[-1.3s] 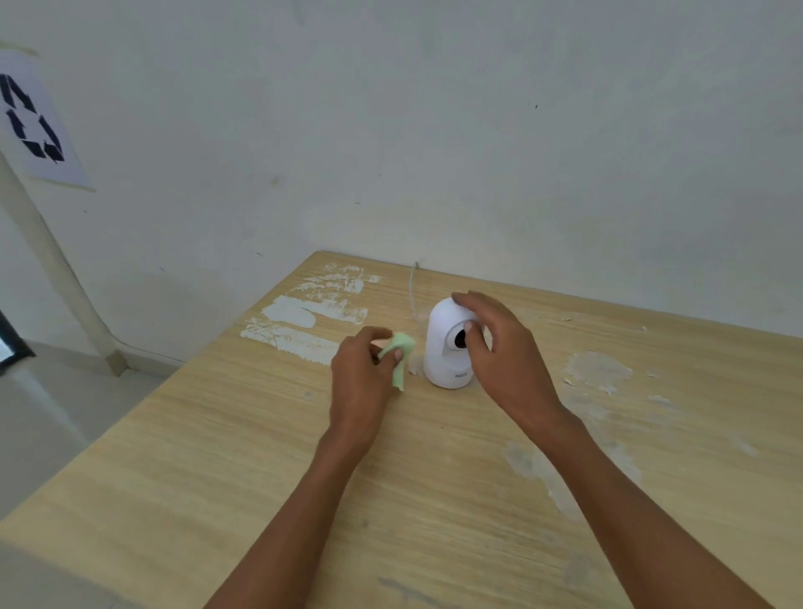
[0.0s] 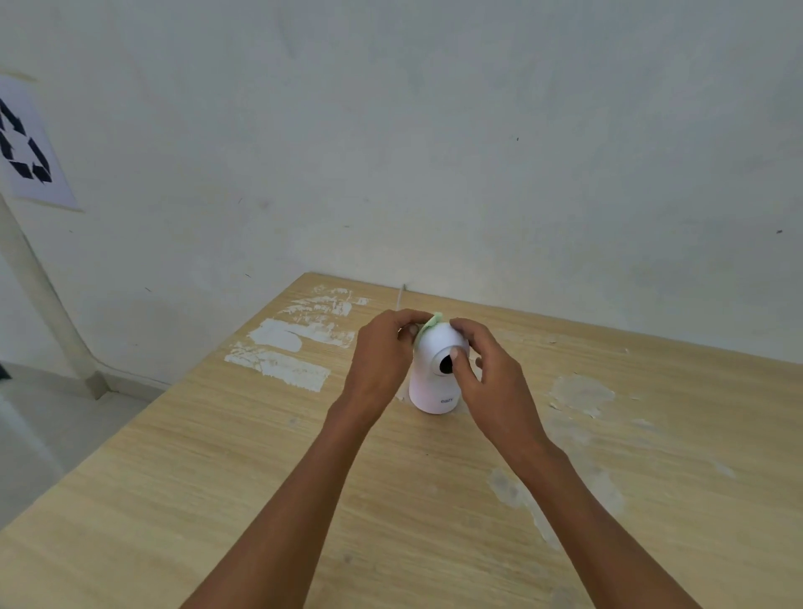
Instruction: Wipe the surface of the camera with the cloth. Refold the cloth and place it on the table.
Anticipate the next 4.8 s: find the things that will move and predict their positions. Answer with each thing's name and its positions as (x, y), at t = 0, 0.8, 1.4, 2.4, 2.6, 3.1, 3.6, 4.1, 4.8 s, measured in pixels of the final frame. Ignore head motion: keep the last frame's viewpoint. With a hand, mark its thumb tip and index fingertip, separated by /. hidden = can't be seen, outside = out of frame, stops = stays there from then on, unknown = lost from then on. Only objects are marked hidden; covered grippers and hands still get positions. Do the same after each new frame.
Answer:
light green cloth: (429, 324) (484, 311) (469, 376) (550, 418) (585, 435) (619, 449) (596, 449) (626, 434) (639, 442)
left hand: (406, 327)/(428, 316) (434, 337)/(448, 323) (435, 340)/(441, 327) (546, 429)/(535, 404) (561, 444)/(563, 431) (625, 450)/(604, 424) (541, 419)/(547, 430) (573, 413)/(558, 398) (568, 399)/(575, 389)
right hand: (459, 349)/(453, 320) (494, 307)/(489, 295) (471, 378)/(461, 378) (569, 418)/(536, 414) (608, 417)/(577, 422) (634, 425)/(632, 456) (653, 426)/(645, 455) (706, 431)/(695, 452) (693, 432)/(700, 447)

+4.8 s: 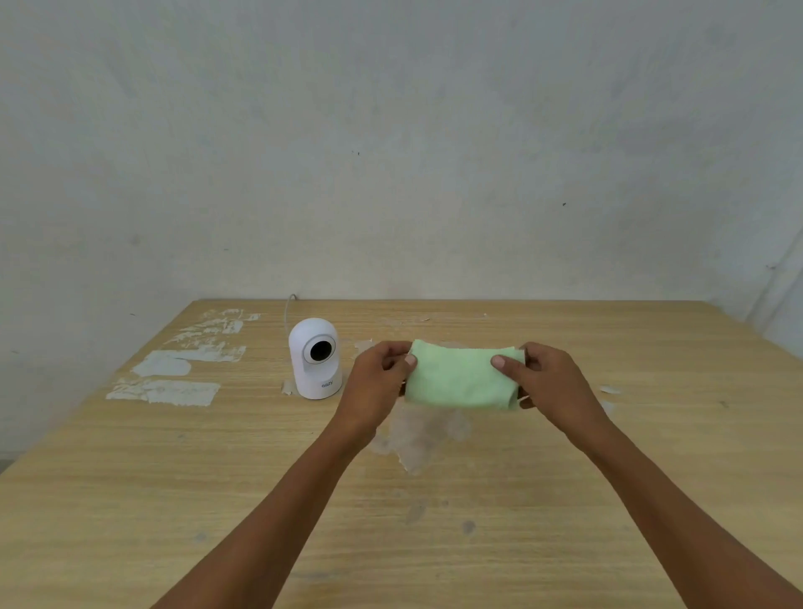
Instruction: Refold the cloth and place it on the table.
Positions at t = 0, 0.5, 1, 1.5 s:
light green cloth: (463, 375) (447, 376) (460, 393) (462, 378)
left hand: (409, 356)/(416, 348) (425, 310)/(434, 303) (438, 373)/(448, 353) (446, 354)/(442, 361)
right hand: (492, 358)/(505, 369) (452, 355)/(445, 353) (474, 380)/(481, 334) (487, 357)/(478, 369)

